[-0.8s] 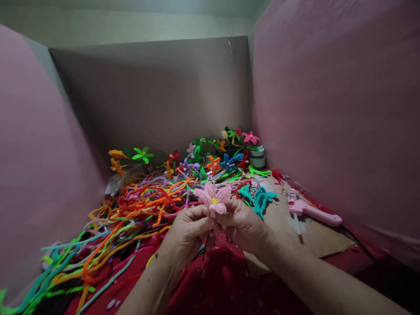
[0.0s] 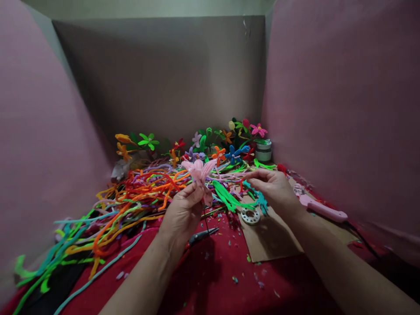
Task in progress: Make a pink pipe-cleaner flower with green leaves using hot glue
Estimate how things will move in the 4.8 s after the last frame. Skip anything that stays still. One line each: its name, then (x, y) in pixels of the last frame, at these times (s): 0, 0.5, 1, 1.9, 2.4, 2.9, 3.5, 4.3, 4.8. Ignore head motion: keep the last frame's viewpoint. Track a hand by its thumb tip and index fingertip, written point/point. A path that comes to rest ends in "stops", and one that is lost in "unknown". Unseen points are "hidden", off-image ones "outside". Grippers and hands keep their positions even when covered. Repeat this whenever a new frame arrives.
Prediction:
pink pipe-cleaner flower: (199, 173) (205, 176) (212, 179) (217, 182) (217, 181) (217, 179) (210, 177) (186, 170) (189, 171)
pink pipe-cleaner petal: hidden hidden (236, 173) (237, 181) (243, 184) (241, 184) (232, 178) (206, 169) (207, 170)
pink hot glue gun: (311, 204) (311, 204) (311, 204) (311, 204) (311, 204) (307, 199) (323, 179) (248, 187) (243, 187)
left hand: (205, 188)/(204, 192) (209, 191)/(207, 193) (218, 195)/(219, 193) (221, 197)/(222, 195) (221, 195)/(221, 195) (219, 194)/(219, 194) (211, 189)/(213, 192) (189, 181)/(191, 184) (193, 182)/(195, 184)
right hand: (247, 181)/(242, 180) (244, 196)/(247, 201) (231, 191)/(232, 192) (236, 186)/(239, 186) (236, 194)/(238, 192) (313, 203)/(307, 196) (315, 189)/(309, 186) (245, 197)/(241, 205) (242, 198)/(245, 214)

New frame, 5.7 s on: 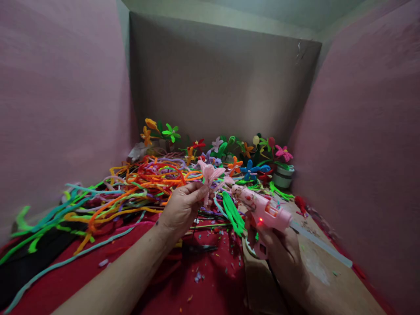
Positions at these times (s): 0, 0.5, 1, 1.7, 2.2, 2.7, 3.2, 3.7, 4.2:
pink pipe-cleaner flower: (209, 174) (209, 174) (210, 174) (210, 175) (210, 174) (212, 174) (219, 178) (221, 179) (231, 186)
pink pipe-cleaner petal: (228, 180) (228, 181) (228, 180) (229, 181) (228, 180) (232, 181) (242, 188) (245, 190) (262, 198)
pink hot glue gun: (264, 211) (263, 211) (263, 210) (263, 212) (262, 215) (291, 227) (320, 249) (320, 249) (341, 263)
left hand: (210, 187)/(211, 192) (209, 188)/(211, 190) (210, 187)/(213, 188) (211, 187)/(214, 187) (211, 187)/(213, 190) (212, 188)/(211, 189) (217, 194)/(216, 196) (219, 195)/(218, 196) (229, 207)/(230, 208)
right hand: (258, 223)/(254, 234) (257, 223)/(249, 225) (256, 223)/(249, 224) (256, 224)/(249, 228) (254, 229)/(248, 235) (289, 247)/(286, 226) (323, 261)/(318, 243) (326, 258)/(319, 242) (246, 213)/(240, 209)

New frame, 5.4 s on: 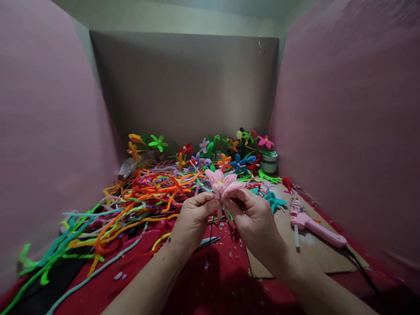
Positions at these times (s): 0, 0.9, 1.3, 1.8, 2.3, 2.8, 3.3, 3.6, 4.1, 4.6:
pink pipe-cleaner flower: (219, 184) (221, 187) (216, 190) (217, 183) (212, 193) (212, 195) (208, 197) (207, 194) (216, 192) (214, 186)
pink pipe-cleaner petal: (234, 187) (230, 191) (227, 194) (227, 189) (222, 200) (224, 197) (219, 204) (220, 197) (231, 197) hidden
left hand: (220, 202)/(219, 209) (221, 207)/(222, 208) (221, 209)/(225, 212) (213, 198)/(213, 184) (217, 204)/(218, 198) (218, 207)/(216, 215) (216, 207)/(213, 219) (216, 201)/(213, 219) (219, 206)/(220, 212) (219, 202)/(219, 198)
right hand: (228, 199)/(223, 206) (220, 204)/(219, 199) (218, 204)/(215, 206) (217, 194)/(208, 195) (216, 205)/(213, 209) (217, 208)/(222, 210) (214, 210)/(219, 208) (216, 211)/(219, 206) (221, 206)/(223, 203) (221, 199)/(223, 199)

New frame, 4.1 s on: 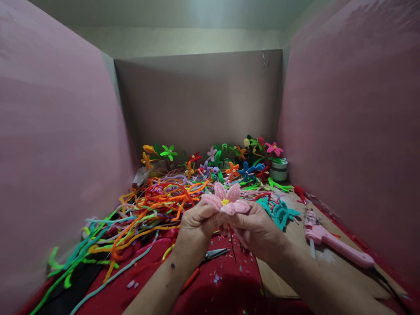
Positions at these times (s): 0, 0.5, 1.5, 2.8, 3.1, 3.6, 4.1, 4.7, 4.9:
pink pipe-cleaner flower: (225, 202) (222, 196) (224, 196) (234, 196) (230, 198) (229, 204) (229, 202) (225, 201) (224, 199)
left hand: (228, 216)/(229, 223) (228, 212)/(228, 208) (222, 209)/(219, 193) (222, 212)/(215, 208) (235, 213)/(237, 208) (234, 219)/(232, 218) (240, 220)/(241, 220) (239, 215)/(240, 223) (238, 215)/(236, 216)
right hand: (230, 217)/(232, 214) (229, 209)/(232, 210) (230, 203)/(224, 205) (239, 205)/(240, 206) (239, 204)/(241, 210) (238, 209)/(237, 217) (237, 211)/(238, 216) stops

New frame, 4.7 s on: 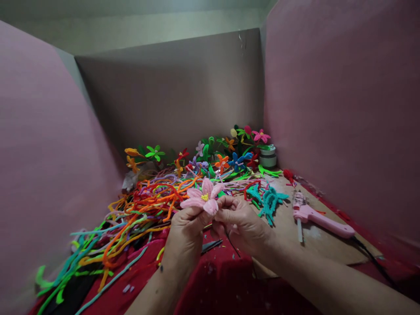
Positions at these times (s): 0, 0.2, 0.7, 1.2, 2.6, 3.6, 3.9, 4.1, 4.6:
pink pipe-cleaner flower: (205, 198) (205, 195) (205, 196) (185, 189) (198, 193) (207, 200) (210, 199) (215, 201) (211, 202)
tape roll with white perforated core: hidden hidden hidden (253, 228) (225, 204) (236, 221) (240, 205) (239, 203) (241, 214)
left hand: (219, 210)/(222, 217) (219, 209)/(219, 211) (220, 210)/(219, 207) (196, 198)/(188, 193) (205, 200)/(209, 198) (214, 213)/(216, 210) (215, 210)/(218, 206) (219, 213)/(223, 207) (221, 214)/(221, 211)
right hand: (215, 211)/(218, 210) (215, 209)/(219, 210) (217, 210)/(223, 208) (225, 203)/(224, 202) (239, 204)/(232, 190) (238, 205)/(237, 209) (246, 193)/(248, 196) (246, 192)/(248, 193) (246, 208)/(246, 202)

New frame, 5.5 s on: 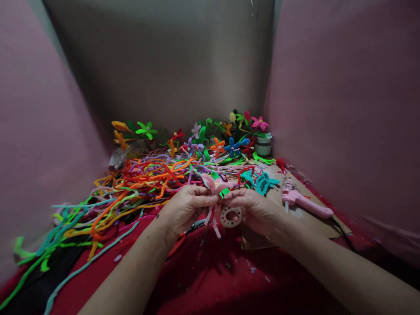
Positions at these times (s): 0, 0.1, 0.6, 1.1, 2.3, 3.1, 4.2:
pink pipe-cleaner flower: (215, 186) (216, 186) (217, 185) (223, 191) (228, 197) (228, 181) (219, 175)
tape roll with white perforated core: (231, 215) (233, 217) (239, 209) (236, 214) hidden hidden (230, 205)
left hand: (221, 201)/(223, 199) (222, 203)/(223, 202) (223, 201)/(226, 198) (228, 207)/(229, 210) (225, 213)/(224, 211) (222, 200)/(227, 195) (222, 187)/(218, 188)
right hand: (225, 208)/(225, 203) (226, 210)/(225, 207) (232, 201)/(237, 208) (227, 202)/(224, 198) (225, 210)/(229, 212) (224, 192)/(224, 189) (230, 192)/(232, 188)

